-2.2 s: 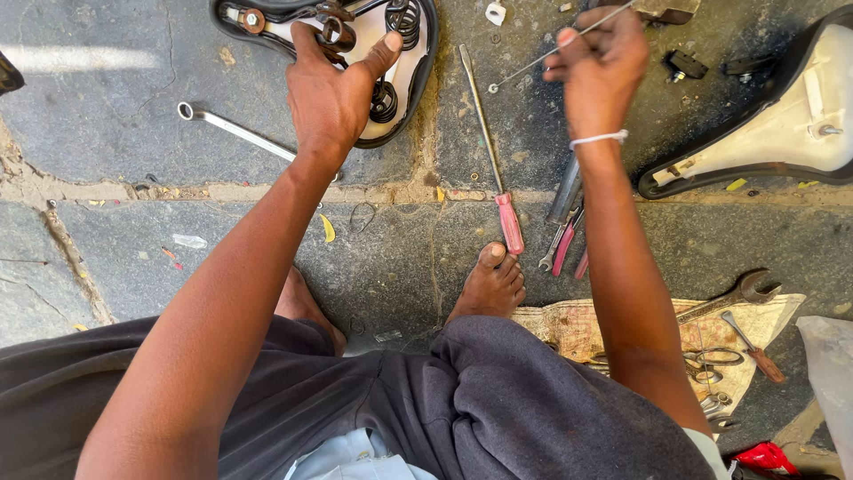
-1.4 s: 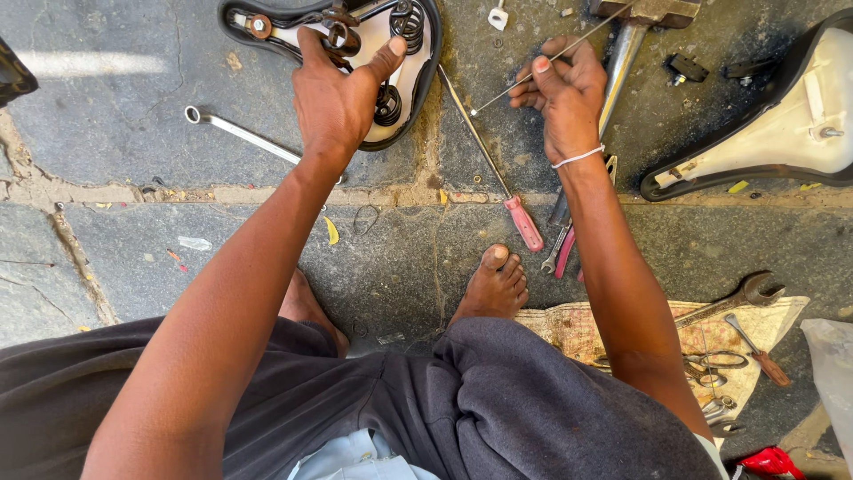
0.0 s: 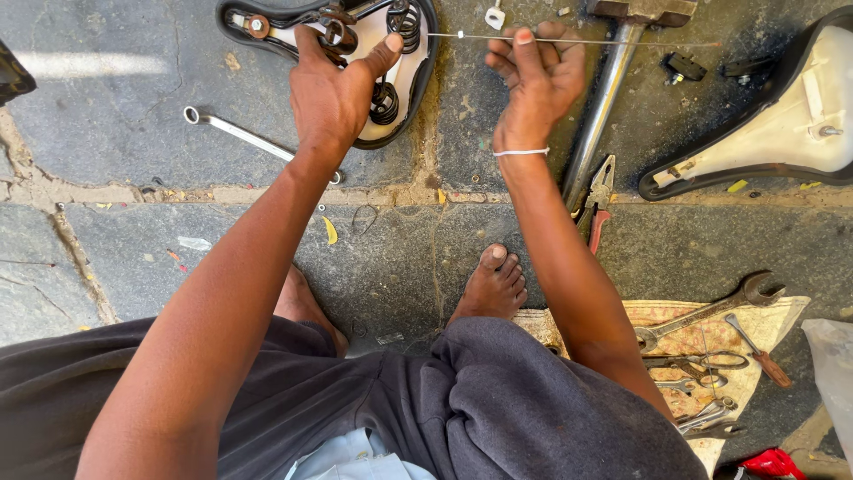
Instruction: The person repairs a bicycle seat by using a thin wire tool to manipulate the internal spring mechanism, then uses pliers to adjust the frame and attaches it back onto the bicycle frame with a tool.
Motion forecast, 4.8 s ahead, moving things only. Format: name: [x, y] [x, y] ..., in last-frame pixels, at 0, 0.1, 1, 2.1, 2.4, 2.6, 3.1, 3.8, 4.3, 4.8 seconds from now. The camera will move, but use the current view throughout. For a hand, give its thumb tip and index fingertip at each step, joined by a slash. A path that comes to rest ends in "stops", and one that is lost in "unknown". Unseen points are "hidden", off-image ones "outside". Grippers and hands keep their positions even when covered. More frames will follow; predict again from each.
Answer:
long thin wire tool: [573, 41] [572, 37] [529, 62] [527, 58] [523, 61] [523, 61] [533, 60] [535, 58] [534, 65] [540, 40]
right hand: [524, 29]/[536, 27] [513, 27]/[531, 21] [447, 45]/[460, 41] [445, 45]/[454, 43] [442, 46]/[453, 41] [442, 47]/[455, 43] [442, 42]/[446, 38] [444, 40]/[450, 37] [448, 38]/[452, 35] [446, 32]/[451, 32]

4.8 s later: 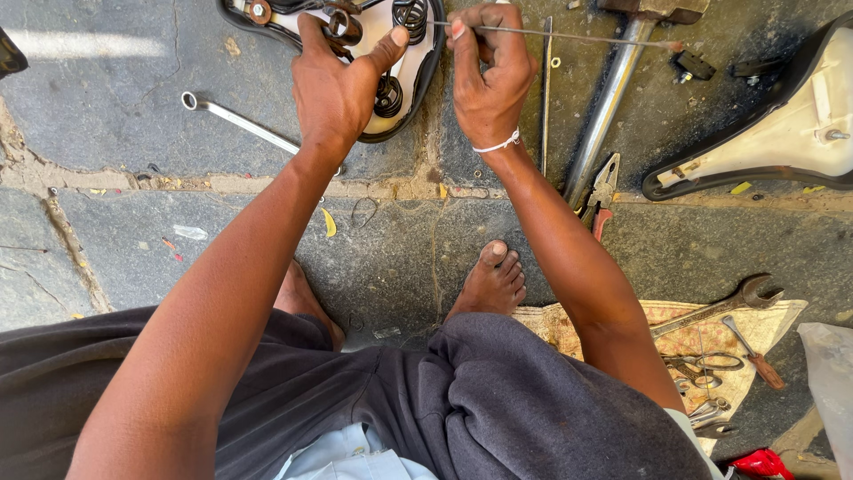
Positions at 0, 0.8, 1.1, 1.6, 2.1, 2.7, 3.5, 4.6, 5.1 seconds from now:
long thin wire tool: [553, 35] [548, 50] [552, 49] [562, 33] [572, 20] [579, 16] [452, 14] hidden hidden
left hand: [404, 40]/[344, 33] [401, 38]/[340, 30] [403, 37]/[340, 25] [403, 36]/[340, 28] [403, 38]/[341, 29] [404, 39]/[345, 28] [404, 39]/[342, 29] [402, 35]/[331, 6] [403, 38]/[341, 28]
right hand: [458, 25]/[463, 24] [454, 30]/[462, 28] [466, 22]/[468, 23] [467, 20]/[473, 23] [472, 12]/[474, 13] [474, 8]/[478, 10] outside/[466, 7] unknown

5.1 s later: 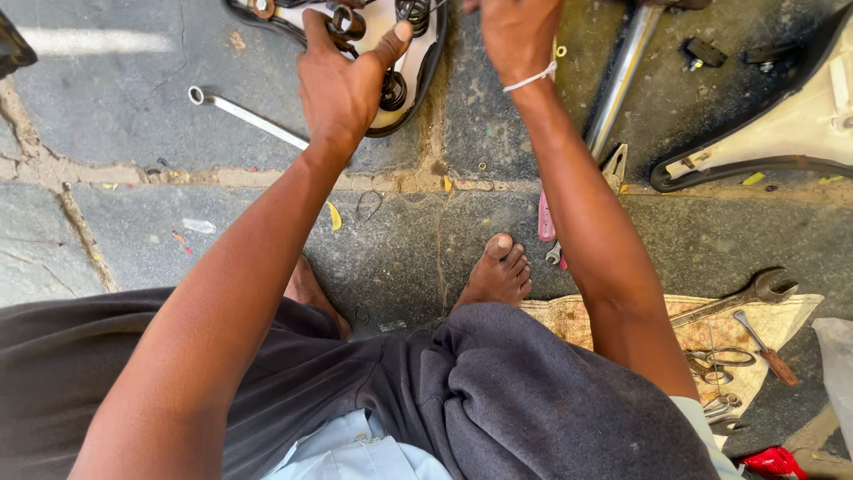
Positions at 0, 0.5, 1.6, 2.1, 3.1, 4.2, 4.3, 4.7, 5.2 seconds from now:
black bicycle seat with coil springs: [369, 35] [371, 34] [375, 34] [353, 25] [337, 72] [452, 129] [454, 120] [472, 93] [470, 61]
long thin wire tool: hidden hidden [418, 100] [514, 134] hidden hidden hidden hidden hidden
left hand: [409, 30]/[346, 20] [411, 30]/[347, 19] [391, 70]/[370, 72] [351, 54]/[364, 43] [331, 143]/[356, 109] [471, 265]/[472, 183] [463, 237]/[471, 165] [457, 161]/[474, 132] [457, 129]/[476, 114]

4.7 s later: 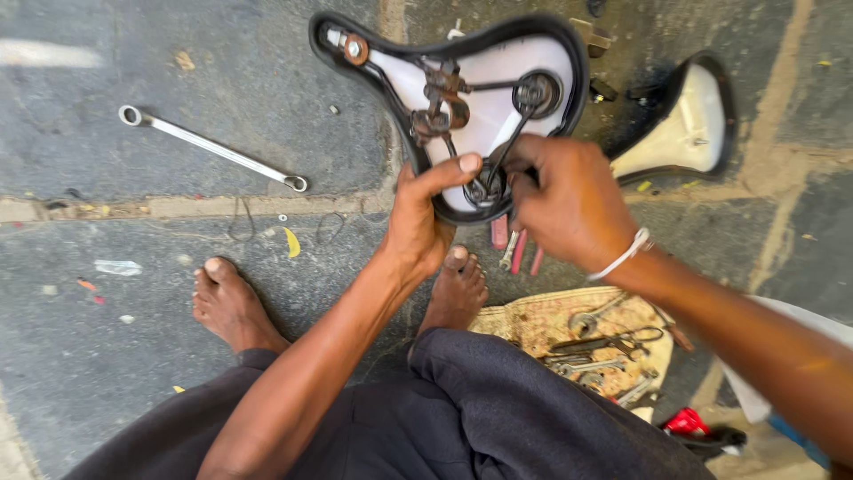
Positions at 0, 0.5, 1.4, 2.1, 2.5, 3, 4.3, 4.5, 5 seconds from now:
black bicycle seat with coil springs: [473, 107] [477, 79] [378, 54] [467, 68] [491, 78] [469, 63] [437, 59] [454, 56] [439, 58]
long thin wire tool: hidden hidden hidden [682, 201] [687, 207] [587, 178] [714, 204] [699, 212] [662, 178]
left hand: [467, 164]/[471, 141] [473, 134]/[478, 125] [377, 103]/[377, 90] [447, 132]/[441, 96] [487, 173]/[466, 108] [512, 165]/[439, 121] [504, 151]/[416, 105] [522, 159]/[434, 110] [515, 151]/[434, 110]
right hand: [513, 169]/[497, 158] [519, 157]/[505, 142] [469, 215]/[465, 208] [697, 192]/[741, 189] [603, 176]/[627, 172] [534, 160]/[535, 152] [623, 163]/[642, 161] [621, 168]/[639, 168] [601, 151]/[613, 150]

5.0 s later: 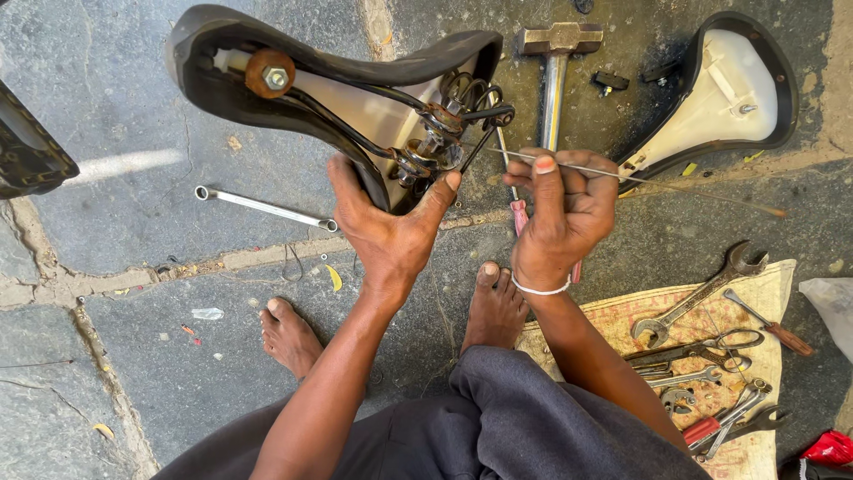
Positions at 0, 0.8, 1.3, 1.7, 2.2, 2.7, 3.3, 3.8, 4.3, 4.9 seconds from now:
black bicycle seat with coil springs: [367, 109] [396, 122] [390, 114] [396, 111] [395, 112] [380, 119] [432, 128] [351, 114] [371, 123] [372, 125]
long thin wire tool: [620, 176] [619, 167] [618, 186] [613, 182] [609, 187] [587, 165] [532, 161] [533, 146] [583, 150] [591, 210]
left hand: [454, 174]/[378, 151] [458, 182]/[378, 147] [458, 180]/[372, 144] [461, 179]/[368, 146] [456, 178]/[370, 147] [452, 180]/[374, 153] [453, 186]/[385, 141] [435, 166]/[346, 145] [369, 147]/[381, 137] [368, 137]/[391, 126]
right hand: [549, 159]/[565, 156] [526, 157]/[541, 154] [522, 163]/[539, 160] [519, 163]/[534, 160] [513, 163]/[529, 164] [516, 156]/[531, 153] [500, 155]/[496, 154] [535, 142]/[535, 140] [580, 147]/[588, 137] [520, 192]/[548, 182]

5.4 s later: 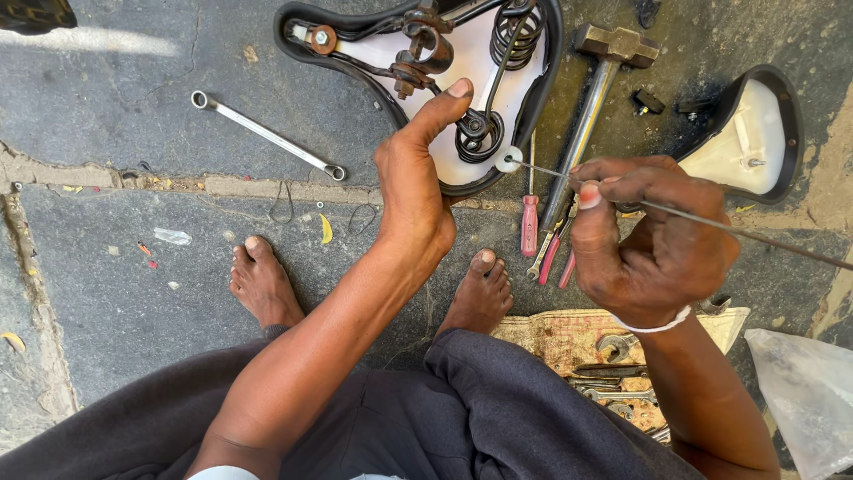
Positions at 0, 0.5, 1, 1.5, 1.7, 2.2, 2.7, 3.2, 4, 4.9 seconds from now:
black bicycle seat with coil springs: [446, 77] [450, 71] [450, 79] [457, 83] [458, 80] [480, 82] [505, 81] [501, 75] [516, 75] [514, 72]
long thin wire tool: [682, 215] [669, 221] [660, 195] [663, 206] [665, 207] [666, 202] [676, 201] [683, 188] [690, 156] [696, 165]
flat metal washer: [508, 159] [495, 159] [485, 160] hidden hidden hidden hidden hidden hidden hidden
left hand: [458, 100]/[466, 95] [460, 101]/[471, 100] [459, 105]/[474, 105] [460, 104]/[472, 100] [461, 103]/[473, 99] [468, 110]/[484, 110] [488, 124]/[494, 117] stops
right hand: [588, 188]/[614, 180] [596, 182]/[634, 175] [602, 173]/[638, 165] [577, 179]/[612, 169] [582, 179]/[618, 170] [622, 181]/[655, 180] [640, 182]/[681, 179] [639, 165]/[677, 160] [653, 141]/[680, 144] [658, 151]/[690, 143]

